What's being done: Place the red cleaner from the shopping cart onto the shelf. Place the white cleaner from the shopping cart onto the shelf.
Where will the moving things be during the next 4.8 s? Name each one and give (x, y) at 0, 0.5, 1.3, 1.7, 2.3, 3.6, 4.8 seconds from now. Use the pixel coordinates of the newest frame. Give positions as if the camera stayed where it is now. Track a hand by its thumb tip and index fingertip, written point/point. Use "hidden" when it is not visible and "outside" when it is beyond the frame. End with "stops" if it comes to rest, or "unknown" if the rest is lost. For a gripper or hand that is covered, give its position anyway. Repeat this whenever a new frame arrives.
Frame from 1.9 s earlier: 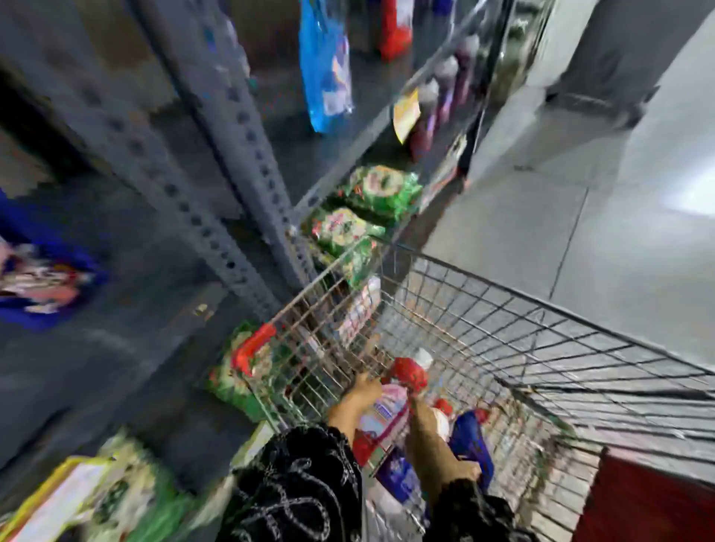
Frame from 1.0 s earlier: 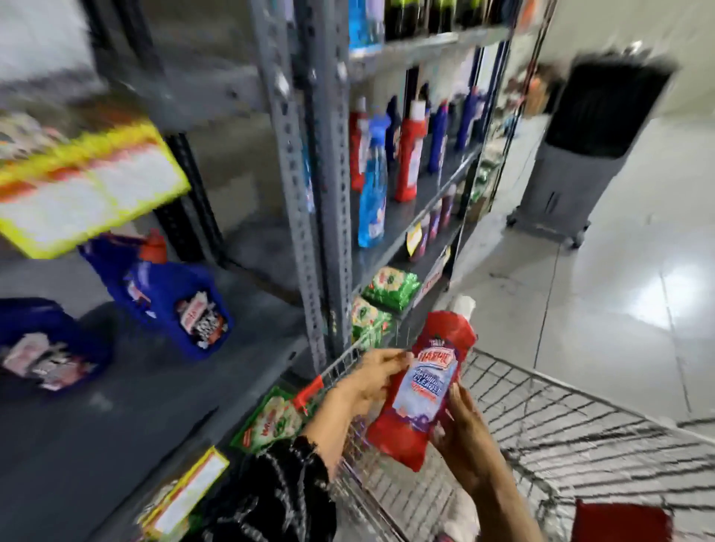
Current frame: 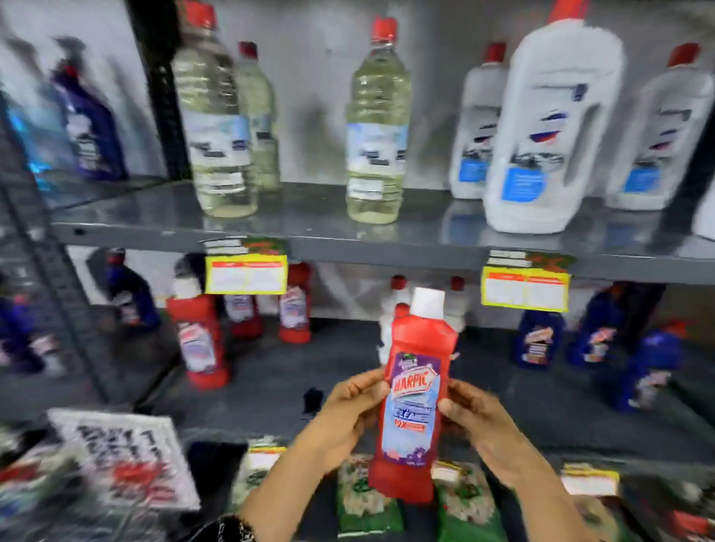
red Harpic bathroom cleaner bottle: (413, 402) (282, 344) stops
white bottle with red cap and blue label: outside outside outside outside outside outside (465, 350)
left hand: (392, 395)/(402, 379) (267, 344)/(274, 328) (403, 348)/(416, 350) (689, 478)/outside outside outside (469, 357)/(462, 337)
right hand: (435, 414)/(424, 392) (296, 349)/(295, 332) (431, 335)/(419, 329) outside outside outside (463, 358)/(467, 337)

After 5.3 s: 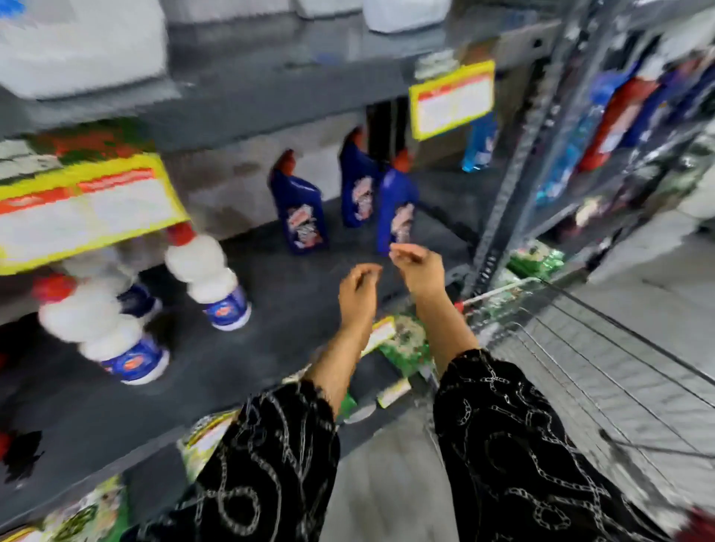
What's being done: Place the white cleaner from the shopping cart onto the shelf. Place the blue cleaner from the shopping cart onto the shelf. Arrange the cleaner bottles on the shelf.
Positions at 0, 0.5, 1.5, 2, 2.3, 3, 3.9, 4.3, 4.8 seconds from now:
blue Harpic toilet cleaner bottle: (603, 500) (603, 500) (567, 468) (660, 402) outside (439, 302) (308, 250) (310, 248) (307, 253)
left hand: (372, 275)/(382, 273) (585, 380)/(597, 387) (548, 452)/(558, 463) (616, 386)/(627, 381) outside (416, 281)/(430, 254) (288, 265)/(280, 241) (279, 308)/(278, 289) (61, 459)/(20, 465)
right hand: (392, 260)/(389, 253) (631, 406)/(626, 417) (594, 481)/(574, 474) (692, 417)/(664, 411) outside (475, 300)/(458, 294) (327, 249)/(320, 229) (334, 275)/(339, 264) (211, 342)/(250, 305)

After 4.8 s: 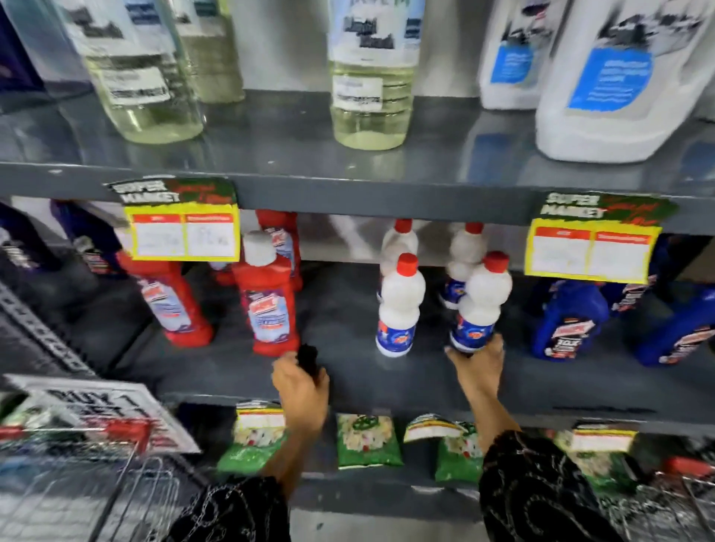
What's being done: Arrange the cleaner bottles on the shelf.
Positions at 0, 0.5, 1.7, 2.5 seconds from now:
red Harpic bathroom cleaner bottle: (267, 302) (264, 291) (263, 290) (282, 295)
white bottle with red cap and blue label: (481, 305) (475, 306) (473, 312) (452, 317)
left hand: (321, 378)/(298, 366) (302, 338)/(257, 340) (299, 341)/(253, 349) (539, 371)/(510, 346)
right hand: (443, 352)/(483, 338) (440, 347)/(482, 326) (445, 361)/(483, 326) (581, 366)/(579, 355)

